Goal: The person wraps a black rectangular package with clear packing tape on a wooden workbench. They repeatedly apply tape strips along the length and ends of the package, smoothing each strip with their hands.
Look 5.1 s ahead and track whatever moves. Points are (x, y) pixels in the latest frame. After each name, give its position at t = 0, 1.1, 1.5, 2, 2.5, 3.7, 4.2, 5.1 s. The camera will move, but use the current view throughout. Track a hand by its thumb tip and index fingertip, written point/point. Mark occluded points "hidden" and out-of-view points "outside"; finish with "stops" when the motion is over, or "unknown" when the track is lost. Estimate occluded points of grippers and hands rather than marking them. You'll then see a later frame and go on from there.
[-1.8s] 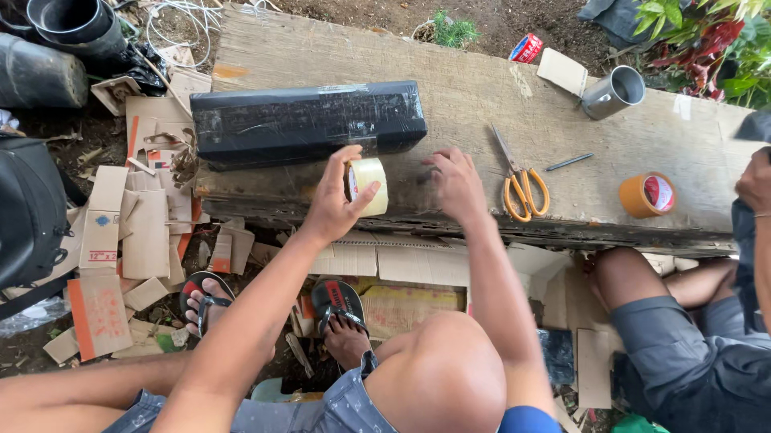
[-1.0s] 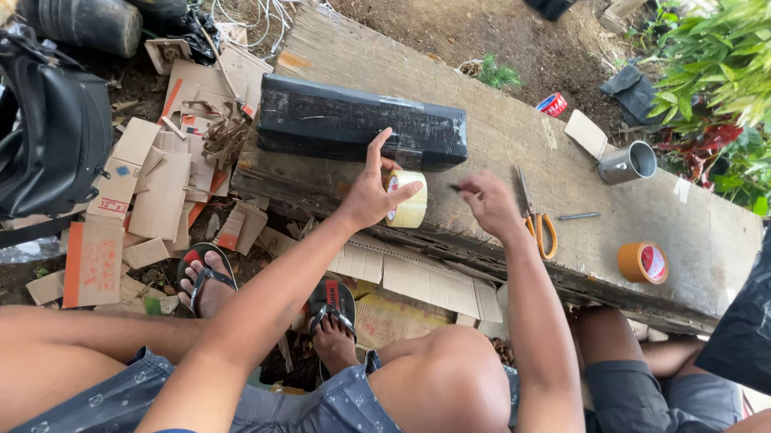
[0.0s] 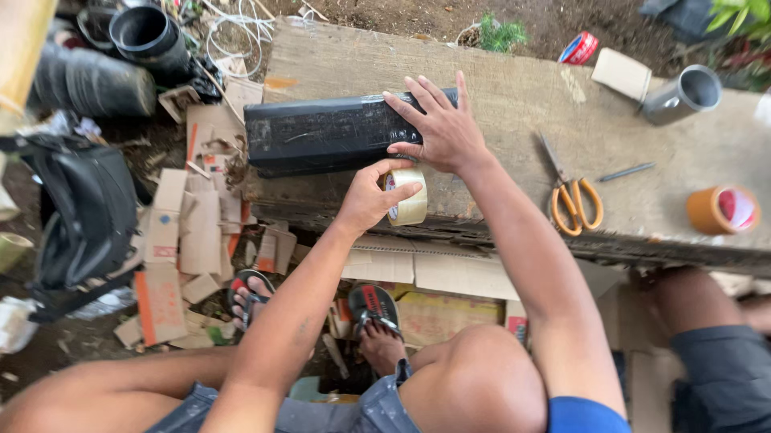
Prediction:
clear packing tape roll: (406, 196) (401, 203) (414, 193) (430, 174) (426, 172) (428, 175) (428, 184) (430, 144)
left hand: (418, 186)/(416, 165) (400, 194)/(381, 146) (416, 152)/(416, 146) (404, 85)/(386, 53) (408, 88)/(392, 62) (390, 176)/(427, 90) (390, 172)/(426, 83) (384, 178)/(390, 86)
right hand: (388, 153)/(386, 93) (399, 242)/(416, 208) (401, 234)/(422, 211) (443, 176)/(434, 180) (431, 172)/(426, 174) (436, 180)/(432, 183) (437, 188)/(433, 190) (445, 161)/(434, 156)

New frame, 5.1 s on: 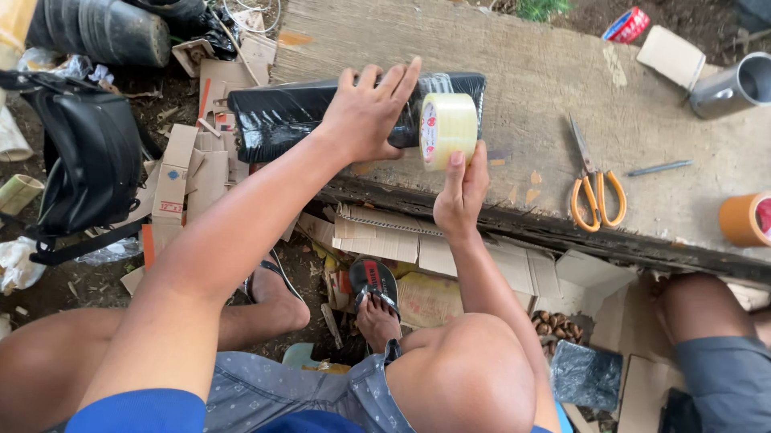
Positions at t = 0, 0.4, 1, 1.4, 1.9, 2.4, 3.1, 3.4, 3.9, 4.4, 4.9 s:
black wrapped rectangular package: (357, 117) (356, 112) (362, 136) (362, 118) (364, 108) (364, 110) (360, 146) (360, 119) (365, 120) (360, 107) (354, 128)
clear packing tape roll: (448, 131) (442, 172) (447, 181) (456, 115) (455, 146) (447, 176) (460, 141) (453, 100) (452, 182) (443, 194) (443, 208)
left hand: (397, 163)/(411, 62) (399, 154)/(410, 57) (405, 152)/(414, 67) (420, 155)/(423, 72) (411, 156)/(423, 76) (413, 156)/(419, 73) (418, 145)/(417, 90) (409, 161)/(419, 76) (409, 155)/(418, 79) (488, 79)/(473, 42) (452, 219)/(428, 169)
right hand: (462, 151)/(451, 145) (453, 175)/(444, 174) (465, 180)/(448, 182) (468, 139)/(453, 126) (468, 165)/(456, 165) (464, 183)/(451, 183) (472, 158)/(469, 145) (471, 121)/(457, 120) (467, 182)/(456, 189) (460, 187)/(452, 196) (476, 197)/(455, 211)

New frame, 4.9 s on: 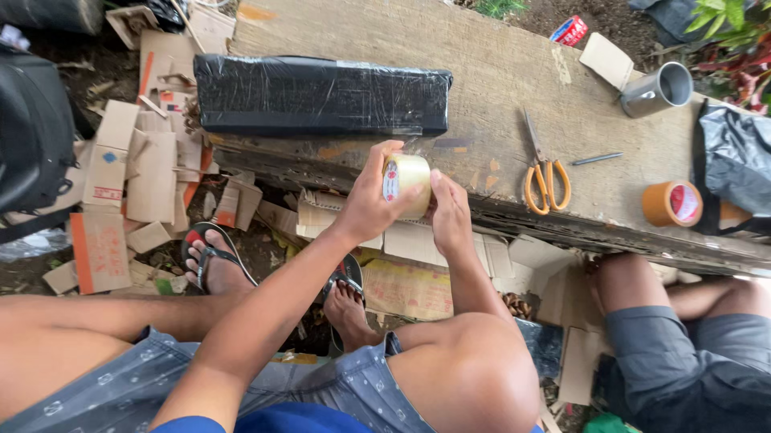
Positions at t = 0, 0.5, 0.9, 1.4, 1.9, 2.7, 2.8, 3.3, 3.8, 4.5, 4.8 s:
black wrapped rectangular package: (323, 96) (323, 96) (323, 96) (323, 96) (318, 97) (334, 89) stops
clear packing tape roll: (407, 186) (408, 190) (410, 192) (404, 190) (379, 243) (420, 190) (427, 182) (443, 158) (445, 153) (439, 157) (436, 159)
small dark cutter blade: (451, 143) (449, 151) (414, 143) (457, 166) stops
left hand: (417, 195)/(393, 148) (422, 190)/(397, 129) (423, 192)/(393, 137) (417, 196)/(415, 162) (385, 247)/(398, 191) (431, 151)/(431, 146) (438, 119)/(439, 114) (452, 64)/(450, 61) (450, 64)/(442, 61) (411, 106)/(459, 46) (395, 151)/(455, 60)
right hand: (438, 176)/(418, 190) (459, 157)/(463, 150) (436, 147)/(429, 146) (419, 138)/(434, 86) (396, 143)/(384, 59) (401, 230)/(418, 198) (414, 211)/(427, 195) (447, 166)/(433, 165) (452, 160)/(440, 159) (443, 167)/(431, 166) (441, 166)/(431, 164)

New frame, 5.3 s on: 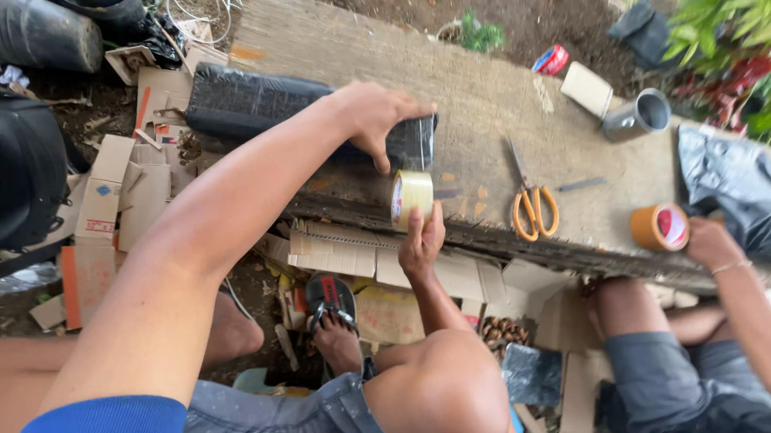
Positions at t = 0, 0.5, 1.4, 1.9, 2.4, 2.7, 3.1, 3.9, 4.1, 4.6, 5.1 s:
black wrapped rectangular package: (312, 117) (316, 137) (319, 112) (317, 112) (305, 131) (311, 124) (317, 124) (302, 120) (301, 109) (309, 109) (311, 111)
clear packing tape roll: (412, 200) (435, 170) (422, 185) (419, 199) (434, 144) (432, 160) (425, 190) (422, 131) (420, 122) (404, 185) (400, 197)
left hand: (375, 174)/(434, 105) (396, 159)/(405, 88) (386, 172)/(410, 87) (391, 177)/(410, 88) (396, 175)/(407, 85) (388, 176)/(395, 91) (397, 170)/(390, 100) (374, 183)/(392, 86) (376, 169)/(388, 82) (377, 166)/(389, 80) (385, 165)/(422, 107)
right hand: (418, 205)/(410, 200) (450, 181)/(444, 164) (442, 178)/(425, 177) (433, 185)/(417, 185) (452, 160)/(442, 148) (453, 155)/(439, 152) (438, 187)/(428, 188) (440, 137)/(430, 124) (441, 127)/(425, 119) (423, 178)/(409, 181) (413, 190)/(400, 189)

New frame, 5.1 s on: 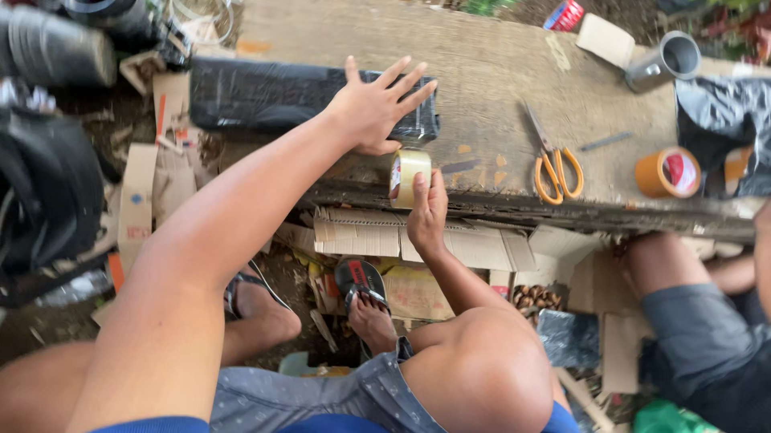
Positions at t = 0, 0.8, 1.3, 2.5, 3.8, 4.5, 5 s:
black wrapped rectangular package: (314, 101) (319, 112) (319, 112) (319, 112) (313, 126) (343, 132) (350, 132)
clear packing tape roll: (411, 179) (412, 195) (417, 208) (414, 206) (359, 279) (357, 271) (352, 173)
small dark cutter blade: (459, 166) (459, 166) (468, 181) hidden (451, 165) stops
left hand: (393, 149)/(426, 85) (408, 194)/(404, 155) (425, 210)/(406, 141) (429, 206)/(425, 174) (362, 281)/(362, 220) (365, 281)/(357, 201) (362, 171)/(314, 93)
right hand: (423, 171)/(410, 172) (429, 188)/(413, 188) (469, 184)/(471, 178) (449, 160)/(461, 129) (382, 168)/(379, 77) (411, 157)/(403, 77) (404, 157)/(402, 83)

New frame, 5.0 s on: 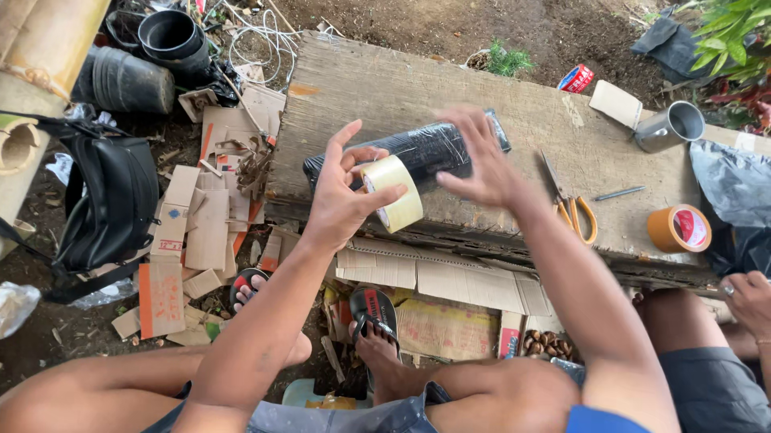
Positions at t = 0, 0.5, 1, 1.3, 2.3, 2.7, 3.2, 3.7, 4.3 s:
black wrapped rectangular package: (406, 150) (406, 150) (406, 150) (406, 150) (434, 157) (405, 160) (386, 131) (396, 133) (403, 163)
clear packing tape roll: (392, 194) (403, 226) (418, 201) (417, 197) (421, 214) (411, 168) (408, 151) (409, 183) (414, 178)
left hand: (403, 192)/(362, 124) (385, 161)/(372, 126) (393, 118)/(380, 88) (386, 120)/(372, 92) (391, 192)/(417, 129) (388, 154)/(390, 105) (376, 179)/(361, 90) (374, 175)/(357, 88) (376, 170)/(378, 112)
right hand: (435, 184)/(437, 119) (413, 235)/(422, 227) (431, 190)/(421, 199) (429, 185)/(420, 194) (433, 211)/(423, 215) (425, 170)/(414, 156) (428, 161)/(416, 164) (425, 187)/(414, 190) (430, 189)/(424, 174)

